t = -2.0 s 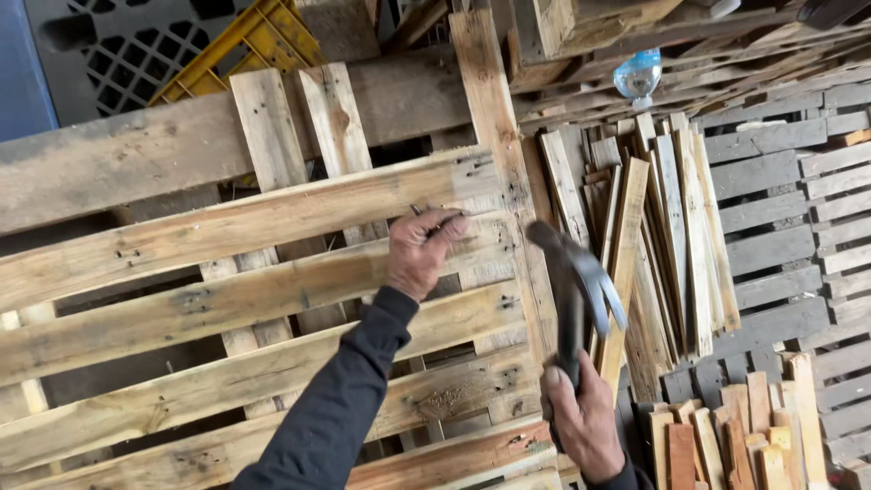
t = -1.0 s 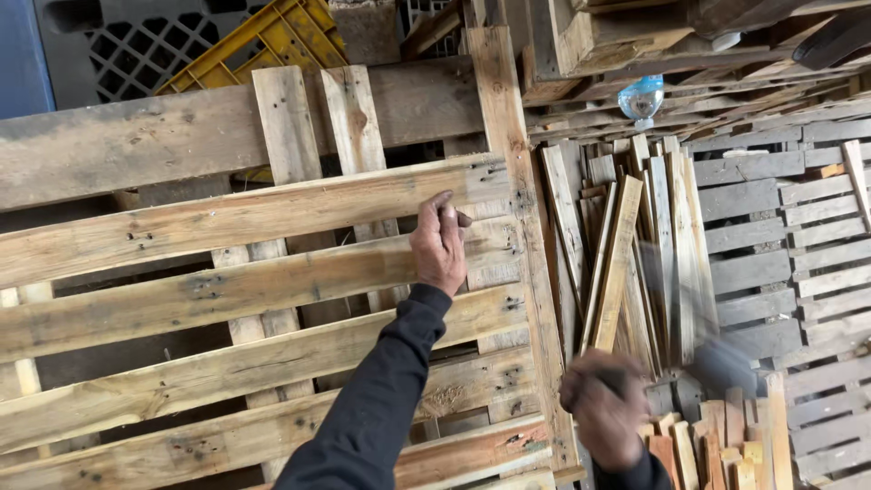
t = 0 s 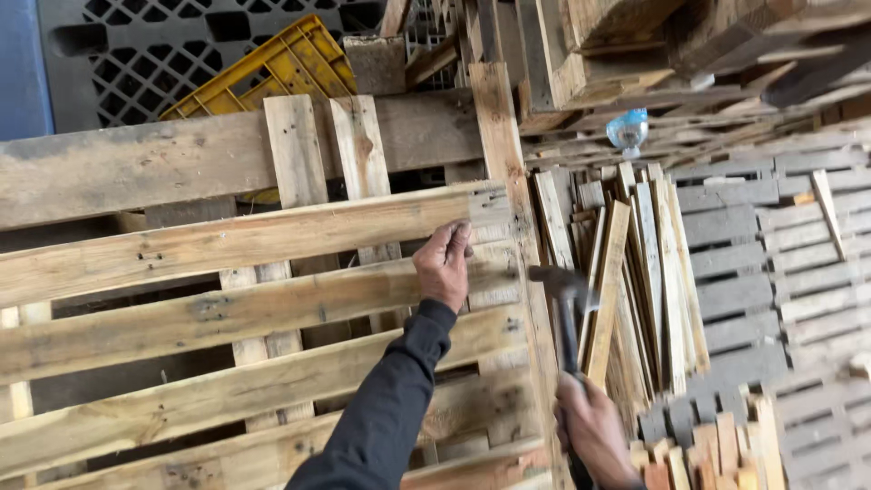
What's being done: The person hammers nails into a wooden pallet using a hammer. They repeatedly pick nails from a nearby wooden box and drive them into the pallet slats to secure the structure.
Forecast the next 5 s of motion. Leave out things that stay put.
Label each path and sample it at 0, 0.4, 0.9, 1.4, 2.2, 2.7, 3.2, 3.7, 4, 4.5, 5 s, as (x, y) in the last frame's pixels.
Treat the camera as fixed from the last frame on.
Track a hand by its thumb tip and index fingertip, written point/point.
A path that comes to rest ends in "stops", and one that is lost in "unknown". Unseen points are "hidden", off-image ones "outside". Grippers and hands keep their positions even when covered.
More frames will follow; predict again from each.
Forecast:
claw hammer with black handle: (568, 340) (539, 331) (524, 331) (539, 267) (527, 284) (545, 272) (588, 263) (655, 234) (521, 277) (524, 277) (527, 272)
bunch of nails: (460, 241) (431, 236) (440, 254) (435, 227) (456, 220) (413, 212) (420, 221) (412, 220) (411, 212) (434, 230) (435, 205)
left hand: (463, 222)/(465, 218) (441, 233)/(443, 219) (430, 228)/(432, 230) (444, 198)/(447, 207) (475, 222)/(480, 216) (427, 203)/(423, 205) (429, 206)/(427, 198) (421, 204)/(422, 191) (409, 198)/(417, 184) (434, 208)/(439, 212) (461, 204)/(460, 196)
right hand: (571, 366)/(562, 382) (544, 369)/(542, 373) (515, 368)/(520, 380) (539, 307)/(540, 322) (532, 328)/(530, 341) (554, 336)/(550, 345) (594, 312)/(577, 315) (626, 307)/(604, 302) (527, 309)/(539, 324) (523, 320)/(527, 330) (526, 326)/(527, 336)

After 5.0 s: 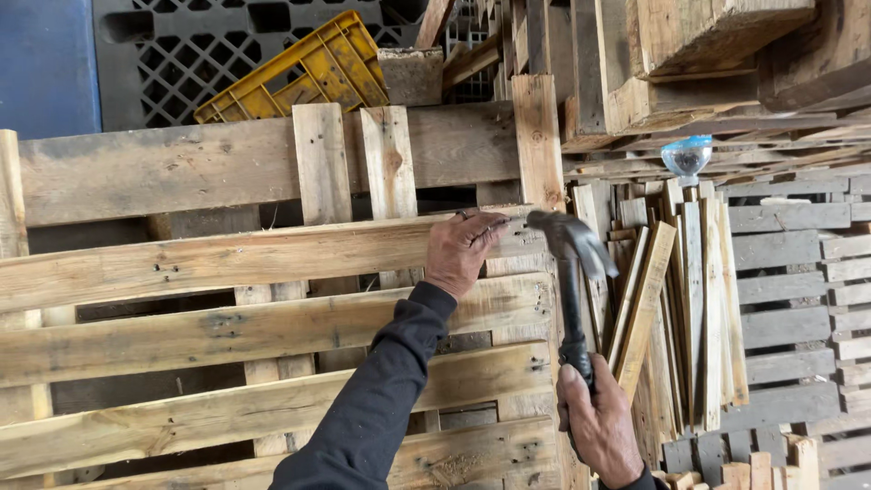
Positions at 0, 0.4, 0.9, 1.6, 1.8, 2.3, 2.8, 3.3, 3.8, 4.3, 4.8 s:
claw hammer with black handle: (572, 306) (560, 304) (574, 308) (788, 402) (542, 283) (637, 262) (654, 267) (665, 250) (587, 275) (642, 298) (572, 455)
bunch of nails: (476, 229) (455, 212) (477, 224) (439, 223) (428, 238) hidden hidden hidden (428, 233) (428, 301) (491, 383)
left hand: (505, 229)/(505, 221) (478, 210)/(481, 207) (508, 225)/(510, 213) (449, 222)/(447, 207) (436, 231)/(435, 220) (434, 239)/(438, 237) (439, 238)/(435, 239) (431, 227)/(433, 229) (432, 228)/(432, 213) (445, 299)/(441, 288) (508, 379)/(510, 386)
right hand: (568, 368)/(566, 376) (553, 356)/(557, 371) (569, 369)/(562, 378) (676, 434)/(642, 370) (568, 344)/(589, 360) (643, 333)/(623, 349) (630, 344)/(606, 352) (659, 332)/(635, 342) (584, 335)/(574, 329) (570, 344)/(582, 350) outside

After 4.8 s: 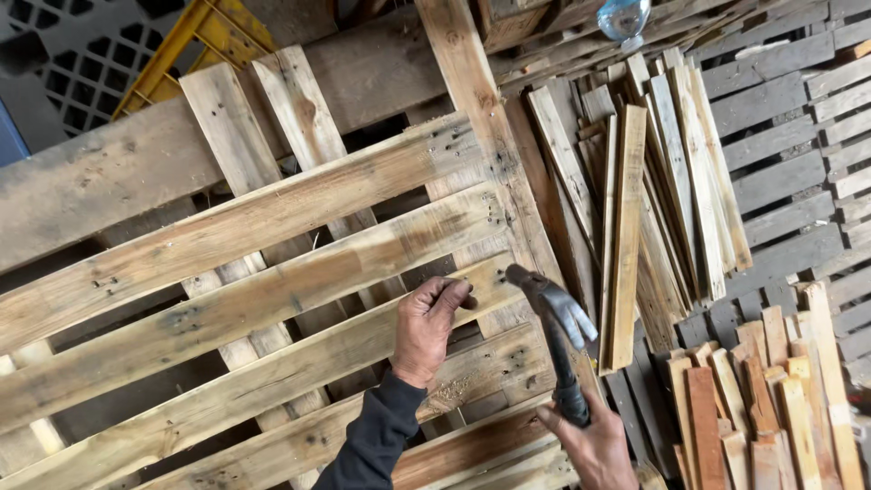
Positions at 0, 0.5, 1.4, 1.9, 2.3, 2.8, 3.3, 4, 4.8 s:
claw hammer with black handle: (557, 343) (571, 359) (569, 341) (527, 231) (539, 224) (593, 296) (558, 292) (590, 340) (573, 350)
bunch of nails: (450, 293) (469, 269) (472, 275) hidden hidden hidden hidden hidden hidden
reddish-brown wooden slat: (408, 465) (408, 465) (408, 465) (408, 465) (408, 465) (408, 465) (408, 465) outside outside
tan wooden slat with rough knot: (310, 438) (310, 438) (310, 438) (310, 438) (310, 438) (310, 438) (298, 452) stops
pale yellowish wooden slat: (272, 377) (272, 377) (272, 377) (259, 389) (260, 389) (267, 388) stops
left hand: (464, 284)/(471, 291) (490, 268)/(489, 258) (497, 276)/(499, 259) (440, 344)/(410, 285) (437, 340)/(409, 285) (480, 405)/(444, 347) (483, 393)/(452, 340) (482, 472)/(455, 404) (459, 474)/(443, 418)
right hand: (542, 413)/(557, 405) (548, 430)/(552, 431) (563, 407)/(556, 407) (512, 289)/(527, 289) (516, 286)/(530, 287) (558, 356)/(567, 354) (544, 355)/(553, 352) (572, 405)/(581, 399) (557, 414)/(569, 408)

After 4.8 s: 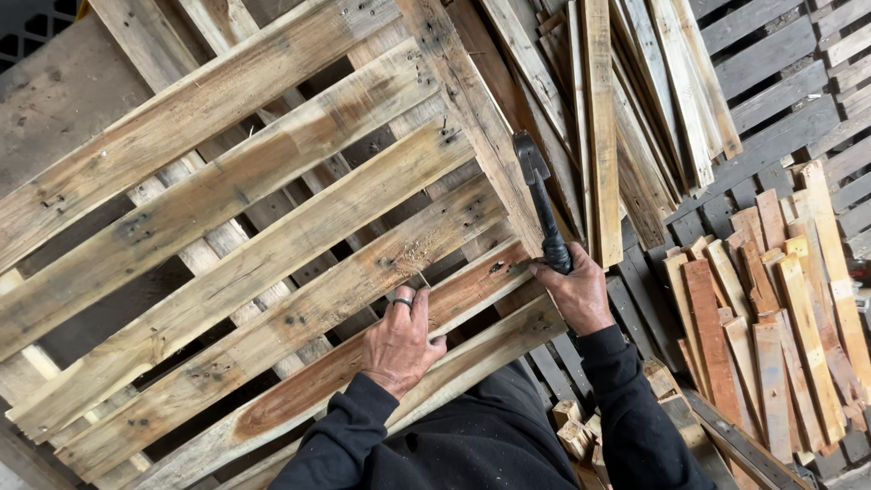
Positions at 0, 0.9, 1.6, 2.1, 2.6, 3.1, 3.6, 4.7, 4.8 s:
claw hammer with black handle: (542, 204) (580, 179) (555, 204) (558, 191) (560, 196) (559, 216) (590, 180) (838, 135) (787, 81)
bunch of nails: hidden hidden hidden hidden hidden (416, 263) (375, 115) (348, 107) (352, 108)
reddish-brown wooden slat: (324, 376) (287, 380) (272, 377) (305, 387) (313, 381) (302, 373) stops
left hand: (443, 337)/(419, 287) (413, 312)/(382, 279) (373, 324)/(348, 292) (399, 361)/(360, 317) (398, 364)/(365, 315) (399, 232)/(419, 235) (377, 108)/(372, 99) (344, 84)/(345, 81) (355, 88)/(353, 81)
right hand: (532, 269)/(545, 264) (548, 244)/(560, 236) (525, 238)/(524, 233) (537, 256)/(550, 249) (537, 261)/(549, 249) (543, 282)/(554, 278) (574, 262)/(568, 254) (841, 87)/(750, 91) (838, 127)/(746, 113)

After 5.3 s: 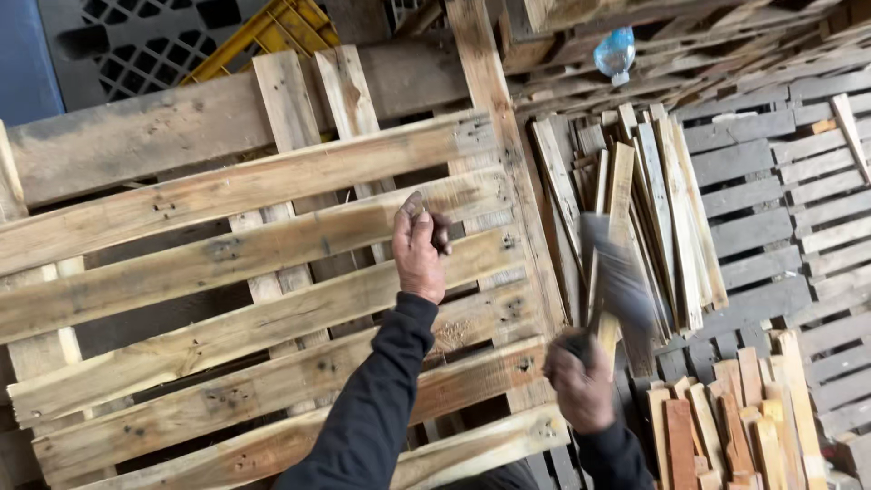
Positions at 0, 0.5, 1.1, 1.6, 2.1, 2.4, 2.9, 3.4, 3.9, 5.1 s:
claw hammer with black handle: (606, 299) (547, 314) (545, 320) (576, 335) (751, 454) (697, 303) (785, 379) (753, 353) (841, 393) (528, 366)
bunch of nails: (433, 229) (468, 258) (480, 249) (489, 257) (464, 245) (456, 242) (444, 237) (442, 236) (448, 237) (486, 296)
left hand: (427, 215)/(432, 200) (468, 239)/(470, 238) (495, 255)/(494, 248) (516, 258)/(517, 253) (480, 237)/(481, 226) (454, 230)/(454, 231) (449, 231)/(450, 219) (452, 228)/(442, 209) (456, 225)/(450, 226) (495, 287)/(500, 290)
right hand: (557, 339)/(553, 331) (536, 357)/(536, 372) (545, 375)/(540, 386) (561, 390)/(552, 393) (638, 431)/(624, 412) (645, 372)/(623, 365) (685, 362)/(675, 364) (642, 378)/(630, 368) (845, 403)/(784, 398) (527, 418)/(524, 436)

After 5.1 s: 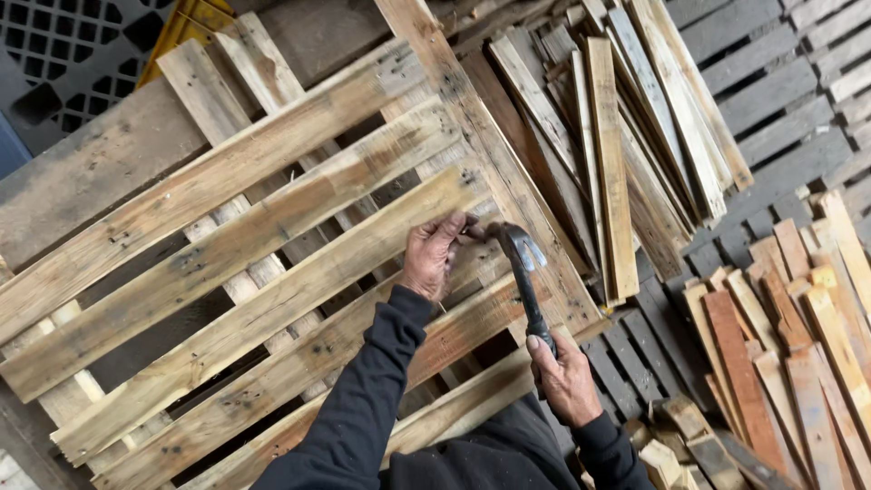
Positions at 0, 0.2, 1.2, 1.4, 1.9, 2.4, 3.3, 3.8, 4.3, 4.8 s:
claw hammer with black handle: (527, 293) (544, 304) (605, 304) (584, 273) (521, 184) (526, 181) (525, 178) (569, 285) (802, 477) (816, 363)
bunch of nails: (456, 231) (460, 223) (461, 225) (453, 223) hidden hidden hidden (442, 237) (405, 244) (406, 244)
reddish-brown wooden slat: (313, 415) (313, 415) (313, 415) (313, 415) (313, 415) (313, 415) (347, 411) (338, 407) stops
left hand: (461, 219)/(470, 221) (482, 221)/(478, 212) (475, 218)/(475, 213) (467, 214)/(466, 215) (467, 299)/(435, 242) (470, 290)/(440, 243) (501, 353)/(478, 293) (443, 240)/(438, 229) (422, 248)/(418, 236) (423, 246)/(420, 235)
right hand: (535, 344)/(538, 362) (539, 352)/(539, 365) (570, 350)/(566, 348) (573, 328)/(566, 340) (515, 241)/(532, 242) (518, 244)/(531, 238) (515, 245)/(529, 234) (547, 348)/(557, 343) (745, 408)/(725, 385) (808, 346)/(762, 336)

